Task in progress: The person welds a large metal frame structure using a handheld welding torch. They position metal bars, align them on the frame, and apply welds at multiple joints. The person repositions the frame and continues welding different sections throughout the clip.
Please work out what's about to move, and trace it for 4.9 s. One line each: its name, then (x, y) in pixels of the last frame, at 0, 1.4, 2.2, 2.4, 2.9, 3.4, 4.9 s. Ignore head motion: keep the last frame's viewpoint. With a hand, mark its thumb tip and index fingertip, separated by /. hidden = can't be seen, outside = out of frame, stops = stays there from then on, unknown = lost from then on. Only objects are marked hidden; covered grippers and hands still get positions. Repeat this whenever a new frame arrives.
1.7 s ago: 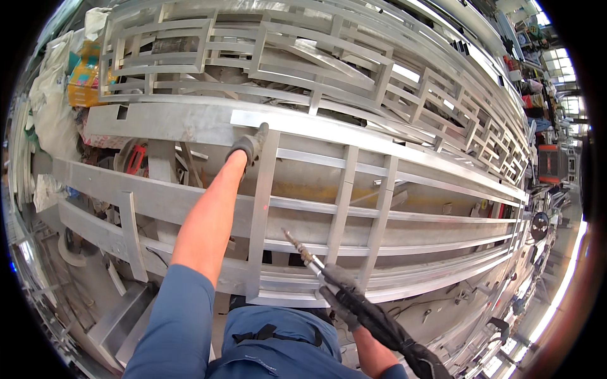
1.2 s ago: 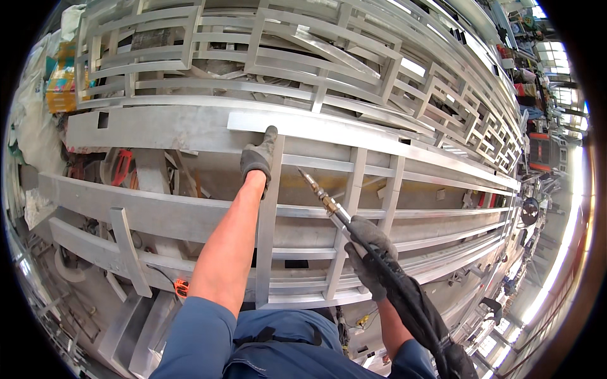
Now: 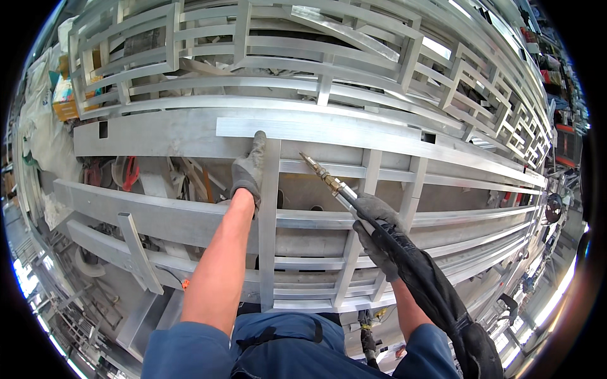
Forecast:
handheld welding torch with black cable: (353, 202) (345, 213) (339, 203) (336, 201) (332, 199) (330, 199) (362, 258)
left hand: (264, 133)/(261, 153) (263, 137)/(265, 158) (255, 139)/(264, 157) (254, 140)/(264, 164) (257, 139)/(265, 159) (255, 140)/(262, 164) (327, 278)/(312, 227)
right hand: (354, 224)/(358, 212) (348, 232)/(354, 227) (343, 224)/(348, 213) (340, 222)/(343, 211) (337, 221)/(341, 211) (335, 219)/(338, 207) (370, 262)/(377, 252)

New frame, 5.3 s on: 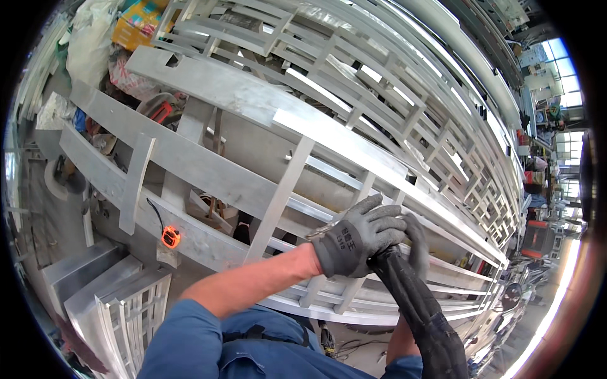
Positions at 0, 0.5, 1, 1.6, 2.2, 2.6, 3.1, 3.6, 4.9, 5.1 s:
handheld welding torch with black cable: (377, 254) (285, 197) (230, 171) (235, 155) (240, 155) (241, 155) (242, 156) (239, 154) (273, 267) (343, 352)
left hand: (386, 254)/(401, 236) (299, 197)/(316, 171) (255, 184)/(265, 164) (257, 171)/(260, 159) (262, 174)/(262, 159) (265, 174)/(263, 164) (264, 178)/(269, 163) (263, 173)/(262, 163) (276, 278)/(280, 211) (355, 332)/(358, 300)
right hand: (397, 232)/(389, 221) (238, 242)/(262, 229) (195, 223)/(188, 201) (198, 191)/(199, 173) (207, 188)/(206, 171) (205, 184)/(203, 168) (203, 181)/(202, 166) (198, 183)/(197, 169) outside outside

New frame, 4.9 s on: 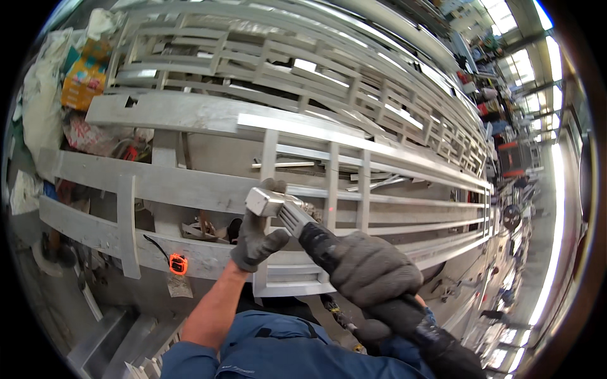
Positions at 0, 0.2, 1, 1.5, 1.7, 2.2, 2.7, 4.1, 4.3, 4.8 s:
handheld welding torch with black cable: (285, 210) (377, 268) (419, 304) (395, 225) (355, 199) (311, 180) (311, 177) (307, 186) (314, 207) (305, 225)
left hand: (290, 237)/(270, 182) (377, 251)/(365, 224) (418, 343)/(424, 337) (258, 175)/(248, 166) (252, 181)/(240, 176) (251, 178)/(242, 174) (251, 179)/(242, 176) (249, 178)/(241, 176) (248, 178)/(241, 176) (251, 174)/(244, 176)
right hand: (356, 333)/(358, 300) (453, 355)/(448, 329) (368, 336)/(387, 323) (389, 239)/(371, 229) (347, 210)/(335, 216) (307, 186)/(298, 191) (308, 183)/(299, 187) (303, 191)/(295, 196) (311, 215)/(302, 219) (300, 234)/(291, 238)

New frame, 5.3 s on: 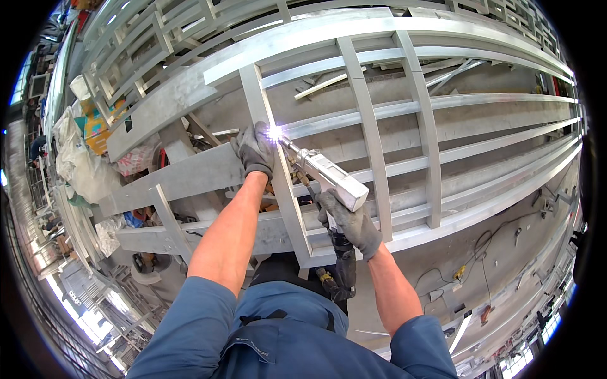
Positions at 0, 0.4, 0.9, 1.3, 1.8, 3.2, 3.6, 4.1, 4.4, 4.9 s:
handheld welding torch with black cable: (332, 179) (333, 182) (333, 188) (370, 221) (353, 237) (348, 238) (353, 248) (355, 278) stops
left hand: (262, 125)/(262, 128) (264, 124)/(264, 126) (263, 129)/(260, 125) (260, 120)/(262, 124) (259, 119)/(258, 122) (254, 120)/(254, 124) (254, 118)/(252, 117) (253, 115)/(252, 115) stops
right hand: (324, 196)/(319, 201) (322, 198)/(320, 203) (322, 206)/(321, 202) (366, 241)/(361, 234) (348, 252)/(347, 247) (342, 256)/(340, 249) (348, 267)/(345, 256) (352, 299)/(350, 286) (355, 293)/(349, 282) (353, 298)/(349, 283)

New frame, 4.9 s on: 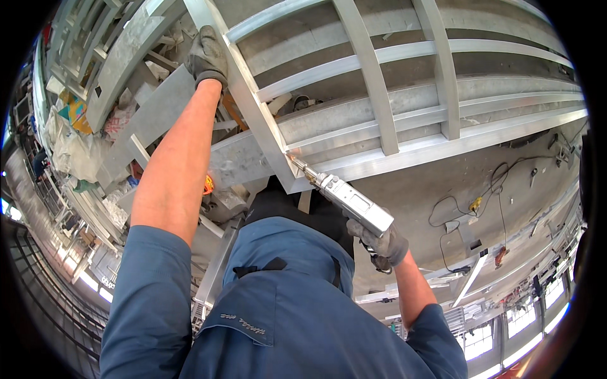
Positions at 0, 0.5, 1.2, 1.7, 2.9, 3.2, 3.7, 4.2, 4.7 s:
handheld welding torch with black cable: (353, 204) (353, 206) (359, 218) (365, 281) (318, 311) (310, 291) (318, 265) (310, 262) (307, 258)
long aluminum railing frame: (442, 47) (442, 47) (442, 47) (442, 47) (422, 86) (424, 112) (416, 144) (405, 170) (405, 170)
left hand: (205, 28)/(208, 29) (208, 25)/(212, 28) (206, 22)/(213, 28) (244, 121)/(246, 121) (325, 198)/(326, 177) (323, 201)/(322, 182) (323, 209)/(323, 184) (307, 169)/(314, 163) (303, 157)/(304, 151)
right hand: (353, 231)/(348, 211) (355, 234)/(346, 218) (358, 241)/(354, 217) (350, 291)/(353, 273) (302, 316)/(307, 308) (290, 295)/(296, 292) (301, 273)/(308, 261) (294, 271)/(300, 262) (291, 267)/(296, 259)

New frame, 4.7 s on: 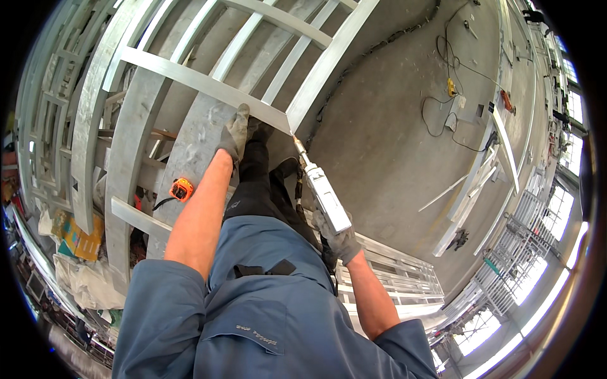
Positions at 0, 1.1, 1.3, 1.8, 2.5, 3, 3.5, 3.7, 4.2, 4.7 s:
handheld welding torch with black cable: (325, 196) (327, 199) (329, 187) (327, 178) (326, 178) (327, 179) (332, 182) (332, 183) (333, 187) (333, 193)
right hand: (317, 218)/(317, 208) (316, 217)/(318, 206) (320, 207)/(318, 198) (318, 199)/(317, 199) (316, 197)/(315, 193) (315, 199)/(318, 197) (321, 203)/(324, 195) (321, 204)/(322, 196) (323, 206)/(322, 201) (325, 212)/(323, 207)

